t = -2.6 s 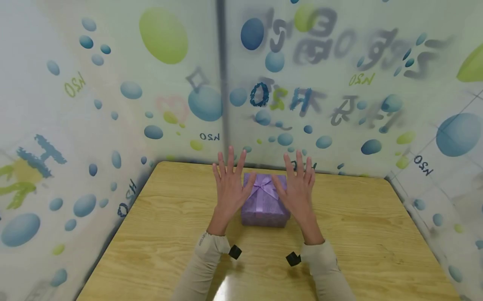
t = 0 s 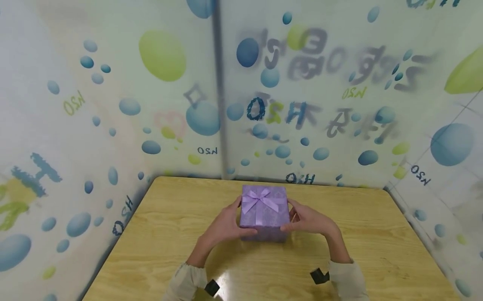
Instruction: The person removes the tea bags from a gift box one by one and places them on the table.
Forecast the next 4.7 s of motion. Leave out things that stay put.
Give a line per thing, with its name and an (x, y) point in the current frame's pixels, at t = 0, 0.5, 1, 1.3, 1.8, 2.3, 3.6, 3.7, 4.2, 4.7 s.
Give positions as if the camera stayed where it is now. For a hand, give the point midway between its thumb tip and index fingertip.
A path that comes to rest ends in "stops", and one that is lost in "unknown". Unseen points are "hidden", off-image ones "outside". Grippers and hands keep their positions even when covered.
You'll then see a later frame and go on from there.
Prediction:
purple gift box lid with bow: (265, 207) (265, 202) (257, 196) (245, 192) (217, 198) (196, 202) (196, 212) stops
left hand: (245, 212) (246, 210) (239, 199) (229, 196) (201, 200) (182, 204) (180, 214) unknown
right hand: (277, 213) (278, 208) (272, 200) (260, 202) (230, 208) (209, 217) (209, 223) (209, 223) (216, 261) (258, 212)

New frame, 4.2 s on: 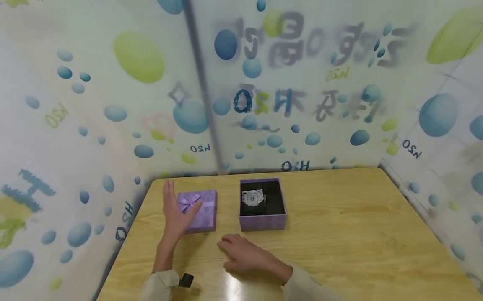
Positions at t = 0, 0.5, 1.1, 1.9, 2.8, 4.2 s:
left hand: (182, 192) (237, 187) (249, 198) stops
right hand: (217, 255) (253, 204) (255, 200) (255, 204) (257, 201) (254, 196)

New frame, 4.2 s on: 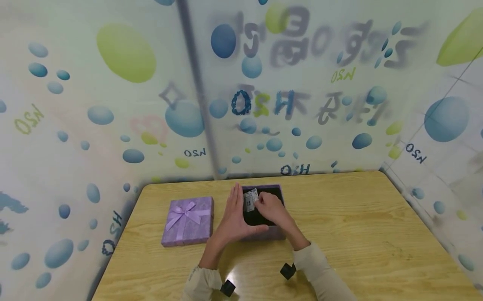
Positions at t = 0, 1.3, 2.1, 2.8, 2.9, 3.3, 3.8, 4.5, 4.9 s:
white and black tea bag: (252, 203) (255, 191) (268, 185) (287, 180) (289, 180) (292, 179) (294, 178) (295, 179) (295, 186)
right hand: (254, 204) (263, 193) (275, 186) (293, 180) (295, 179) (298, 179) (301, 178) (301, 179) (300, 185)

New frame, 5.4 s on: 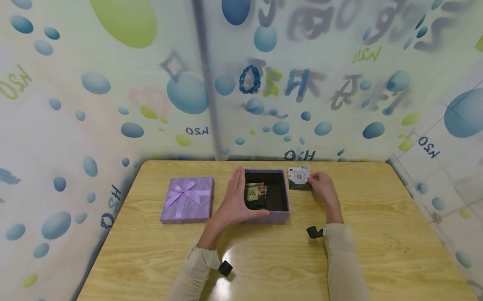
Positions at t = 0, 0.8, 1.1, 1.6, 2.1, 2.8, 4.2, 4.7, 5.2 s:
right hand: (306, 179) (305, 179) (305, 179) (305, 179) (302, 173) (277, 172) (257, 191) stops

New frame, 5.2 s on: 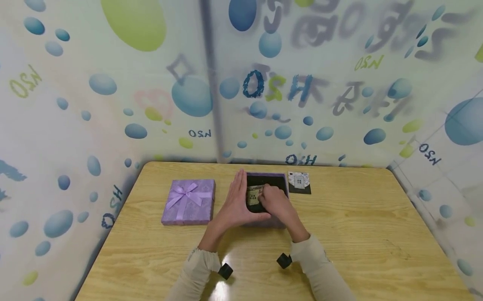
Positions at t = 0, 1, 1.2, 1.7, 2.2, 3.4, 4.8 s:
brown and black tea bag with yellow label: (255, 197) (256, 198) (255, 198) (255, 197) (255, 195) (257, 190) (274, 175)
right hand: (258, 197) (258, 199) (258, 199) (259, 199) (258, 196) (260, 191) (279, 178)

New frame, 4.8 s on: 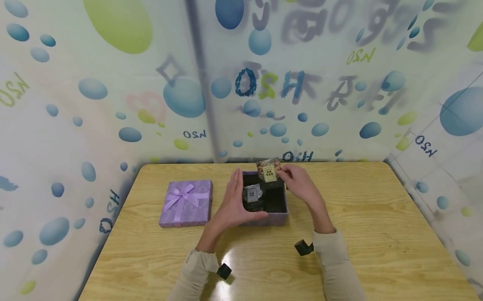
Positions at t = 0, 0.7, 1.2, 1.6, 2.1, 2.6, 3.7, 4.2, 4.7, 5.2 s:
brown and black tea bag with yellow label: (269, 173) (276, 173) (285, 172) (298, 168) (310, 168) (318, 172) (320, 179) stops
right hand: (275, 176) (284, 175) (292, 173) (305, 168) (316, 168) (324, 170) (327, 179) (328, 178) (331, 179) (328, 176)

